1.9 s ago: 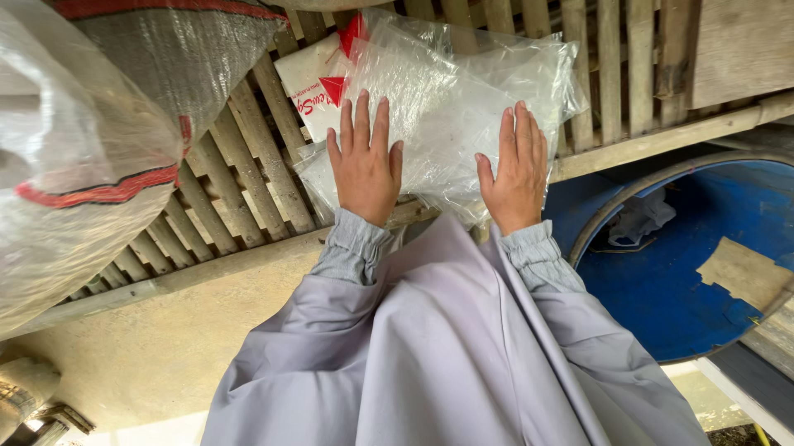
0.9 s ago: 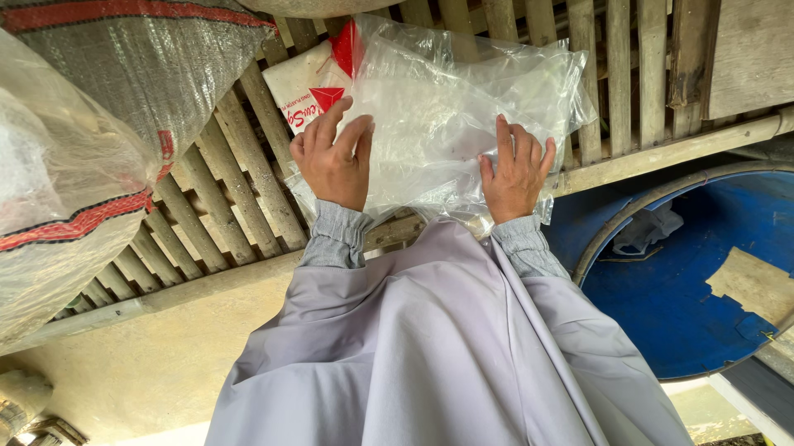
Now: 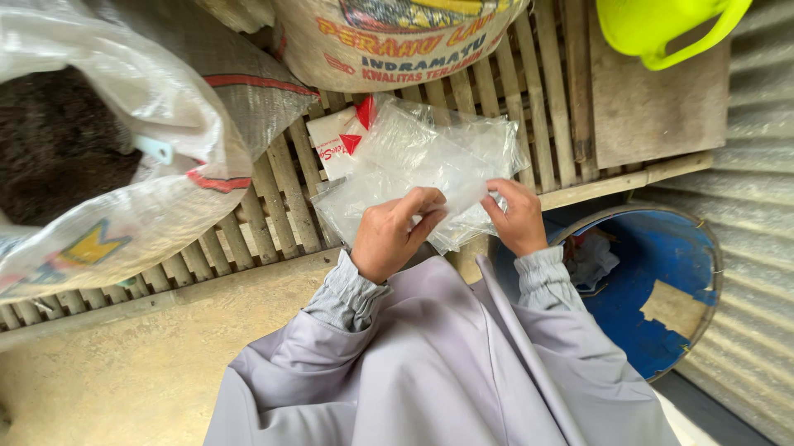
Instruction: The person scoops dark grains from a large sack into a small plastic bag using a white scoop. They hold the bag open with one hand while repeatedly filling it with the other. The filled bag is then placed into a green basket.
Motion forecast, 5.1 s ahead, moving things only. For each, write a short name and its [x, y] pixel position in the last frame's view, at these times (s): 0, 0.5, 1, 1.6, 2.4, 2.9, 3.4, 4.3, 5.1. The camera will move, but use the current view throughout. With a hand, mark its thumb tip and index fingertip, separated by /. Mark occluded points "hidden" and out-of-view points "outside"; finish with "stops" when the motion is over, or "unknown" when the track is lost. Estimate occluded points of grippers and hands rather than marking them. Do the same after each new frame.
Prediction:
small clear plastic bag: [457, 180] [278, 291] outside outside outside outside [17, 74] [13, 106] [79, 132]
left hand: [443, 212]/[439, 198] [327, 249]/[315, 234] [216, 283]/[203, 271] [15, 300]/outside [162, 138]/[131, 96] [159, 95]/[187, 92] [187, 89]/[202, 90] [203, 109]/[212, 76] [184, 85]/[219, 83]
right hand: [482, 197]/[485, 188] [440, 243]/[445, 241] [386, 257]/[393, 250] [318, 197]/[322, 196] [254, 66]/[227, 23] [187, 69]/[194, 71] [239, 92]/[237, 84] [240, 59]/[224, 63] [238, 58]/[231, 83]

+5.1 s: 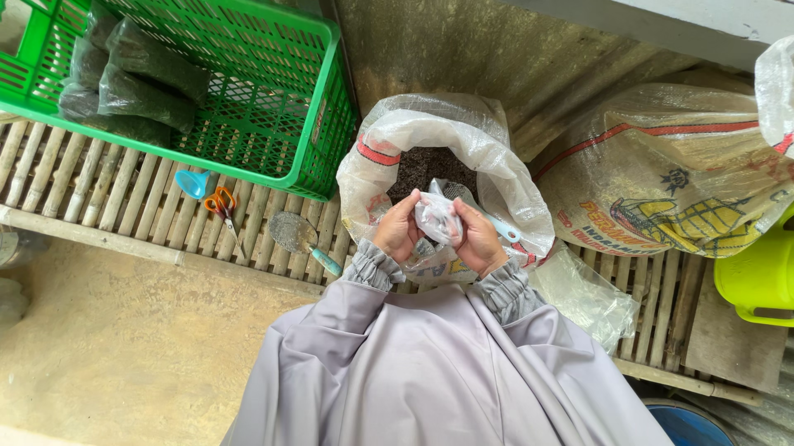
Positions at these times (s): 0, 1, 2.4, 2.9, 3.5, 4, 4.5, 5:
small clear plastic bag: [437, 217] [439, 205] [454, 193] [451, 204] [445, 209] [447, 217] [441, 209] [432, 211]
left hand: [413, 191]/[430, 197] [411, 181]/[432, 189] [439, 211]/[445, 205] [435, 227]/[444, 219] [421, 221]/[428, 221] [427, 236]/[422, 225] [438, 206]/[433, 200] [415, 207]/[417, 201]
right hand: [460, 195]/[448, 204] [463, 200]/[462, 200] [458, 191]/[467, 197] [476, 191]/[476, 185] [462, 206]/[459, 199] [458, 238]/[470, 225] [443, 231]/[453, 222] [466, 188]/[461, 188]

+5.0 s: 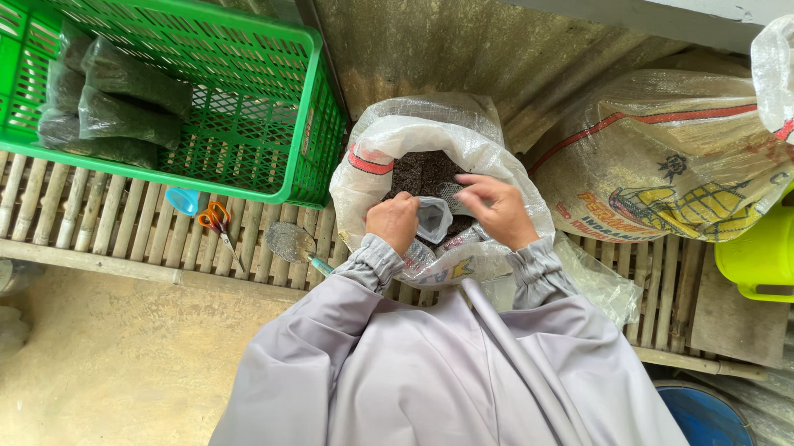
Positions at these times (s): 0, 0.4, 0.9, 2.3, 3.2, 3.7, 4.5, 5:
small clear plastic bag: [431, 219] [433, 219] [436, 227] [442, 213] [441, 211] [451, 214] [448, 205] [431, 227]
white plastic scoop: [460, 201] [465, 203] [482, 193] [487, 195] [482, 212] [478, 211] [476, 206] [468, 187]
left hand: [412, 217]/[415, 210] [413, 219]/[419, 208] [414, 223]/[422, 215] [414, 204]/[418, 200] [428, 204]/[429, 196] [439, 216]/[437, 198] [435, 203]/[436, 182] [418, 212]/[418, 204]
right hand: [465, 198]/[460, 197] [485, 219]/[489, 215] [494, 182]/[492, 178] [517, 215]/[512, 209] [521, 229]/[514, 223] [507, 217]/[508, 219] [507, 214]/[512, 222] [492, 201]/[491, 197]

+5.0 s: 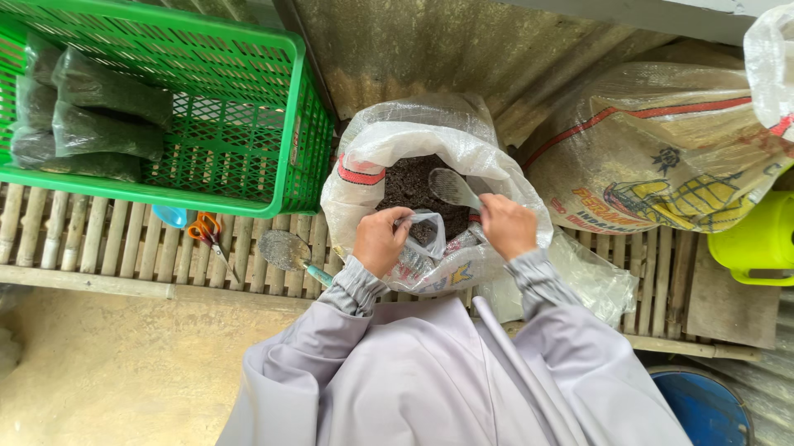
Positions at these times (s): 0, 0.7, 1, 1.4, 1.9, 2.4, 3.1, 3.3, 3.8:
small clear plastic bag: [423, 235] [423, 240] [424, 229] [425, 214] [426, 216] [431, 216] [425, 219] [421, 223] [418, 234]
white plastic scoop: [459, 192] [439, 195] [462, 203] [484, 215] [471, 211] [453, 207] [442, 209] [476, 195] [435, 175]
left hand: [410, 221]/[410, 212] [409, 235]/[417, 230] [408, 237]/[415, 222] [409, 221]/[419, 200] [414, 218]/[419, 176] [418, 218]/[421, 165] [402, 216]/[404, 184] [404, 217]/[402, 212] [401, 228]/[402, 224]
right hand: [483, 206]/[483, 200] [456, 207]/[455, 200] [483, 219]/[479, 214] [513, 233]/[507, 227] [503, 225]/[499, 217] [475, 208]/[482, 209] [471, 217]/[481, 222] [506, 212]/[513, 210] [450, 188]/[450, 182]

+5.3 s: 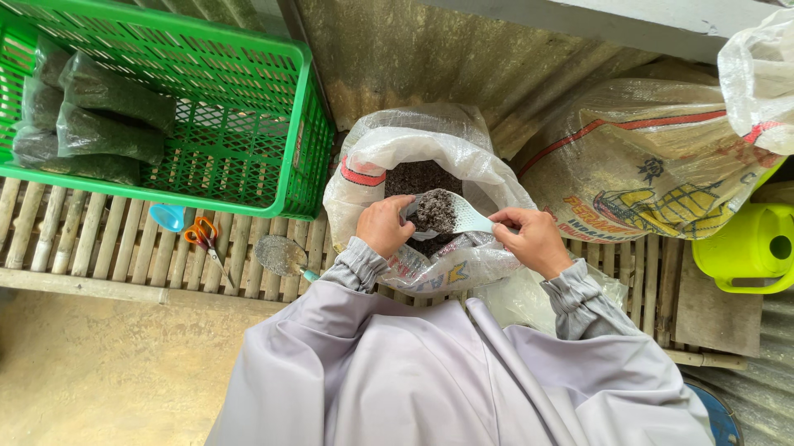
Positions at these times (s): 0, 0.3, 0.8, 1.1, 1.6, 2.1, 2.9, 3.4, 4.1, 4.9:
small clear plastic bag: [422, 225] [425, 224] [426, 218] [425, 221] [426, 215] [433, 196] [428, 220] [439, 225] stops
white plastic scoop: [462, 217] [458, 216] [436, 206] [448, 210] [474, 205] [454, 228] [480, 217] [497, 212] [463, 218] [471, 202]
left hand: [408, 224]/[413, 199] [415, 227]/[420, 198] [414, 224]/[422, 197] [409, 219]/[415, 194] [411, 214]/[414, 191] [421, 198]/[418, 175] [418, 220]/[419, 193] [429, 222]/[435, 198] [428, 226]/[430, 181] [424, 223]/[420, 208]
right hand: [497, 226]/[491, 222] [485, 217]/[485, 216] [452, 223]/[455, 227] [476, 217]/[480, 222] [495, 212]/[499, 214] [471, 228]/[468, 222] [506, 228]/[502, 221] [534, 223]/[530, 216] [489, 213]/[492, 212] [491, 227]/[497, 217]

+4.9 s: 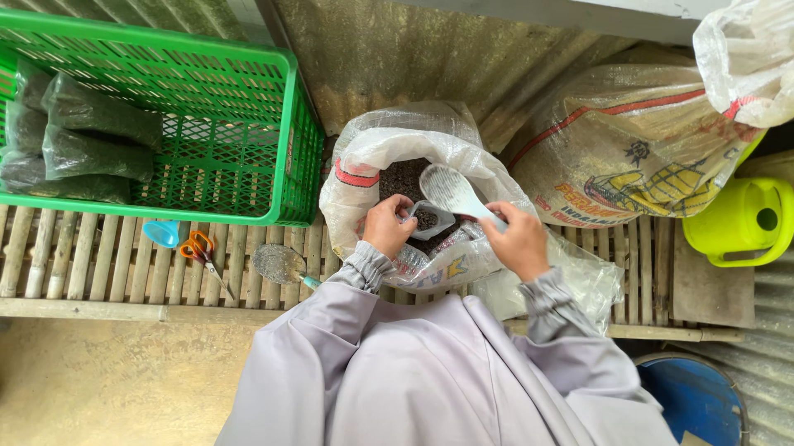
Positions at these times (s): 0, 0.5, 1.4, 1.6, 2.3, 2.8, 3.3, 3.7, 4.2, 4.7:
small clear plastic bag: [429, 222] [419, 234] [423, 233] [420, 233] [420, 242] [421, 231] [423, 227] [424, 223] [424, 215] [416, 230]
white plastic scoop: [459, 197] [420, 196] [445, 187] [450, 201] [408, 200] [450, 196] [457, 205] [452, 207] [463, 188] [416, 177]
left hand: [413, 221]/[409, 207] [398, 208]/[392, 200] [405, 225]/[406, 217] [407, 228]/[402, 224] [408, 243]/[408, 235] [409, 218]/[409, 213] [405, 219]/[409, 202] [412, 224]/[411, 195] [410, 225]/[413, 199] [400, 245]/[406, 218]
right hand: [480, 221]/[486, 210] [437, 221]/[443, 222] [445, 222]/[450, 220] [477, 221]/[479, 211] [427, 209]/[427, 201] [471, 207]/[468, 198] [489, 217]/[486, 204] [480, 220]/[477, 208] [493, 211]/[492, 199] [436, 189]/[434, 179]

